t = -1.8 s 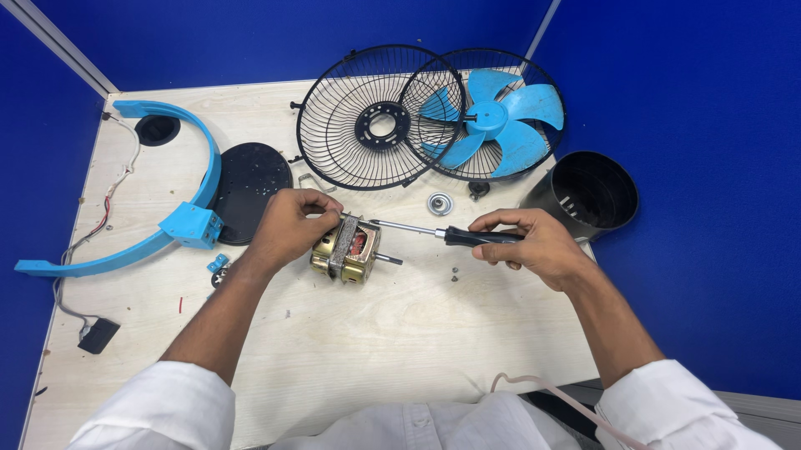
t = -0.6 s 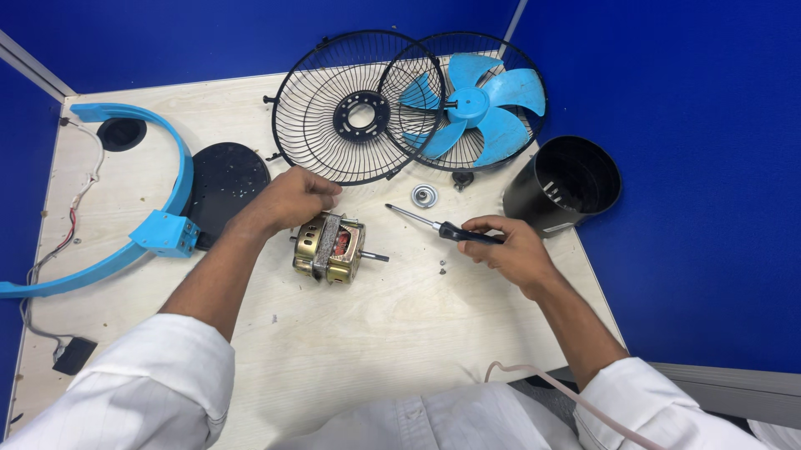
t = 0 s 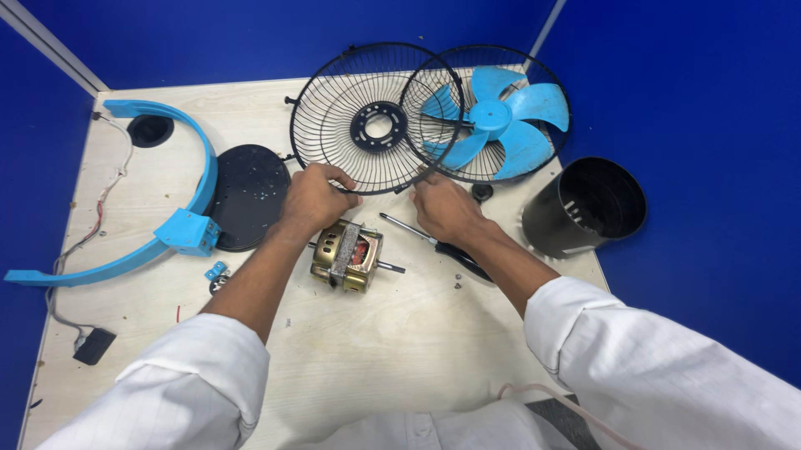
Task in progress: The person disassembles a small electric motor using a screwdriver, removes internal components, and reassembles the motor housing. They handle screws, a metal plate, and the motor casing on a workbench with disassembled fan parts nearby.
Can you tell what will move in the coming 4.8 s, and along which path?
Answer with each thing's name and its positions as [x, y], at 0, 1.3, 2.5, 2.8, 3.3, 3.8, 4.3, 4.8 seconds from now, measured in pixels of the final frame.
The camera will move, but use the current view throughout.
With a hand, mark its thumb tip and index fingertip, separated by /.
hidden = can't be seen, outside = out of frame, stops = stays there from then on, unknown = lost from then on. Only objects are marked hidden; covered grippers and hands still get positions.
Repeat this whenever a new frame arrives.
black-handled screwdriver: [439, 245] [439, 245] [439, 245] [467, 252] [424, 232] [421, 219] [412, 214] [412, 214]
long silver screw: hidden hidden [478, 239] [499, 236] [488, 234] [489, 230] stops
left hand: [358, 204]/[350, 191] [381, 237]/[380, 232] [469, 236]/[473, 222] [480, 272]/[485, 255] [442, 264]/[454, 247] [464, 249]/[476, 235] [423, 318]/[434, 315] [418, 349]/[420, 333]
right hand: [418, 199]/[424, 196] [422, 211]/[416, 205] [494, 235]/[491, 233] [511, 236]/[509, 233] [505, 236]/[501, 235] [507, 234]/[498, 229] [463, 246]/[462, 244] [498, 279]/[489, 272]

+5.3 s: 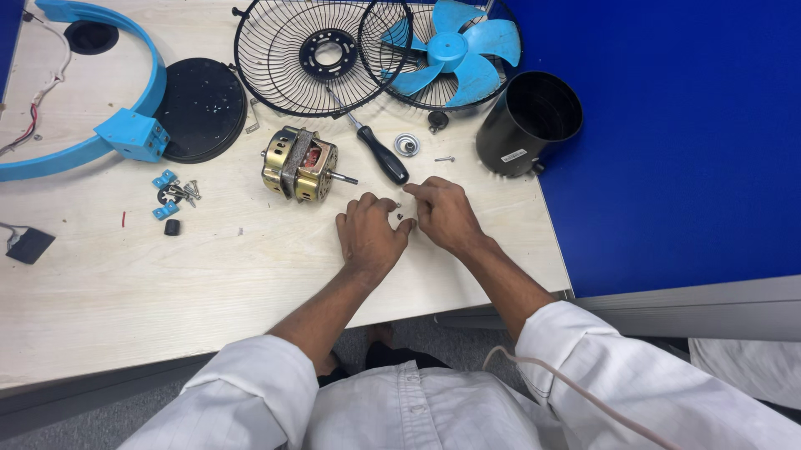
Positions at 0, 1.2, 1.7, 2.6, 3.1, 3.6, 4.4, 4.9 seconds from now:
black round plate with star-shaped hole: [169, 195] [169, 195] [169, 195] [169, 195] [179, 198] [201, 197] [156, 189] [169, 197]
small blue plastic clip: [165, 210] [165, 210] [165, 210] hidden hidden [112, 197] stops
small black cap: [173, 228] [173, 228] [173, 228] [159, 235] [136, 222] [129, 217] [118, 208] [118, 208]
bunch of silver screws: [189, 193] [189, 193] [189, 193] [198, 204] hidden hidden [153, 231] [105, 234]
left hand: [409, 228]/[393, 211] [397, 206]/[393, 210] [205, 216]/[219, 212] [110, 189]/[110, 196] [83, 188]/[68, 194] [127, 210]/[118, 204] [129, 233]/[125, 229] [63, 232]/[76, 215]
right hand: [426, 200]/[408, 191] [447, 173]/[443, 163] [209, 231]/[197, 227] [175, 198]/[167, 194] [177, 202]/[170, 193] [205, 195]/[206, 191] [154, 241]/[147, 236] [128, 211]/[122, 209]

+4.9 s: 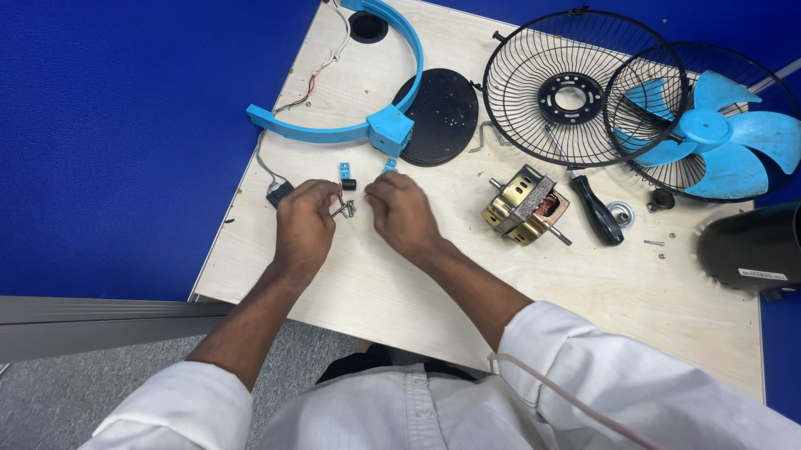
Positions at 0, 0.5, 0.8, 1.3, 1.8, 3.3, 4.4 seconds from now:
black round plate with star-shaped hole: [398, 191] [396, 197] [388, 200] stops
small blue plastic clip: [390, 165] [390, 165] [390, 165] [390, 165] [385, 161] [416, 171] [416, 171]
bunch of silver screws: [344, 207] [341, 208] [339, 208] [335, 208] [327, 199] stops
left hand: [325, 199]/[338, 187] [359, 214]/[378, 206] [353, 207]/[374, 195] [351, 225]/[339, 208] [330, 222]/[334, 214] [552, 270]/[574, 262] [554, 213]/[528, 164]
right hand: [373, 197]/[368, 193] [404, 205]/[395, 199] [399, 207]/[393, 197] [412, 192]/[401, 176] [419, 197]/[398, 168] [631, 272]/[623, 272] [578, 215]/[568, 215]

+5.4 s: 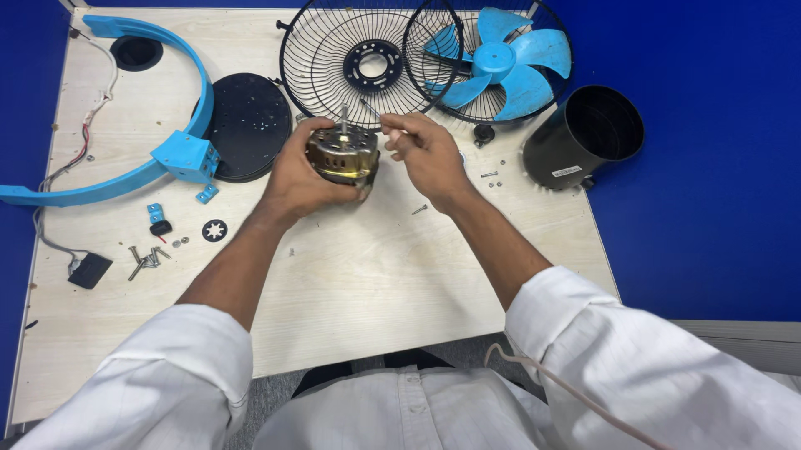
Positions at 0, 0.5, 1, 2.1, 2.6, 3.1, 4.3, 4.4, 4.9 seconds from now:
black-handled screwdriver: [396, 135] [396, 135] [396, 135] [396, 135] [396, 135] [396, 135] [407, 156] [417, 159] [423, 183]
brass-colored electric motor: [343, 156] [312, 166] [208, 194] [279, 173] [344, 185] [334, 176] [330, 163] stops
left hand: [364, 195]/[336, 124] [327, 174]/[298, 152] [220, 209]/[168, 184] [247, 171]/[275, 158] [354, 197]/[314, 176] [352, 223]/[312, 132] [320, 185]/[321, 170] stops
right hand: [394, 133]/[383, 119] [418, 218]/[412, 214] [263, 258]/[239, 257] [290, 191]/[306, 145] [364, 200]/[367, 160] [361, 203]/[358, 197] [433, 184]/[437, 159] [453, 186]/[452, 165] [469, 204]/[462, 183]

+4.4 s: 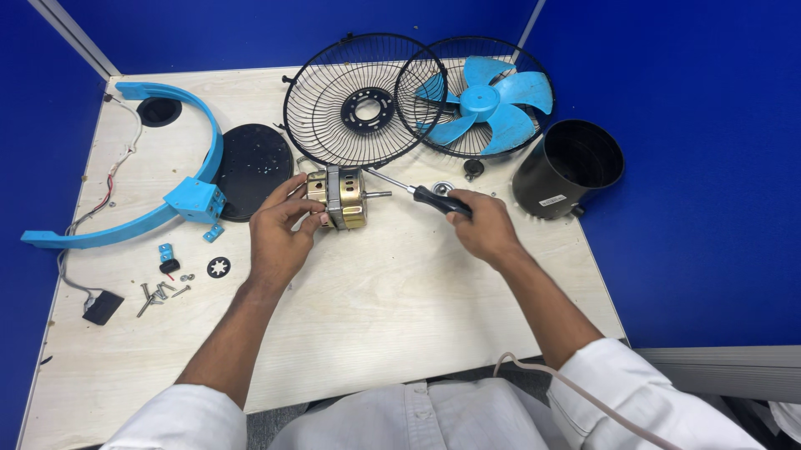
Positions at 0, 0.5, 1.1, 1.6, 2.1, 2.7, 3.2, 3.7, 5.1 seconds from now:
black-handled screwdriver: [421, 194] [427, 216] [420, 214] [419, 212] [422, 200] [424, 205] [424, 203] [429, 206] [426, 198]
right hand: [454, 217]/[453, 198] [469, 234]/[462, 214] [461, 229]/[453, 211] [471, 195]/[453, 203] [499, 168]/[473, 182] [490, 168]/[469, 194] [493, 164]/[477, 200] [487, 173]/[471, 198] [493, 168]/[477, 177]

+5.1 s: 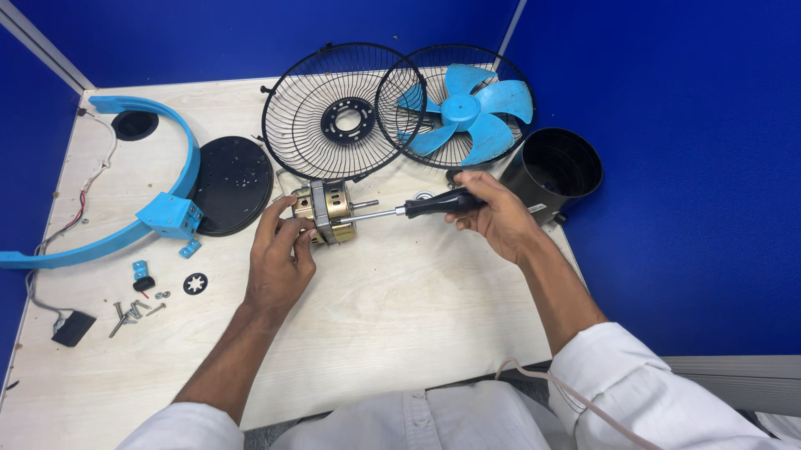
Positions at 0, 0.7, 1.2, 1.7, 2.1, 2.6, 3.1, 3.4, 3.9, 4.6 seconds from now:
right hand: [473, 180]/[458, 189] [482, 161]/[458, 194] [481, 162]/[456, 191] [481, 148]/[458, 172] [464, 167]/[463, 172] [477, 146]/[464, 188] [469, 157]/[452, 184] [465, 180]/[463, 169] [459, 197]/[455, 181] [465, 174]/[454, 180]

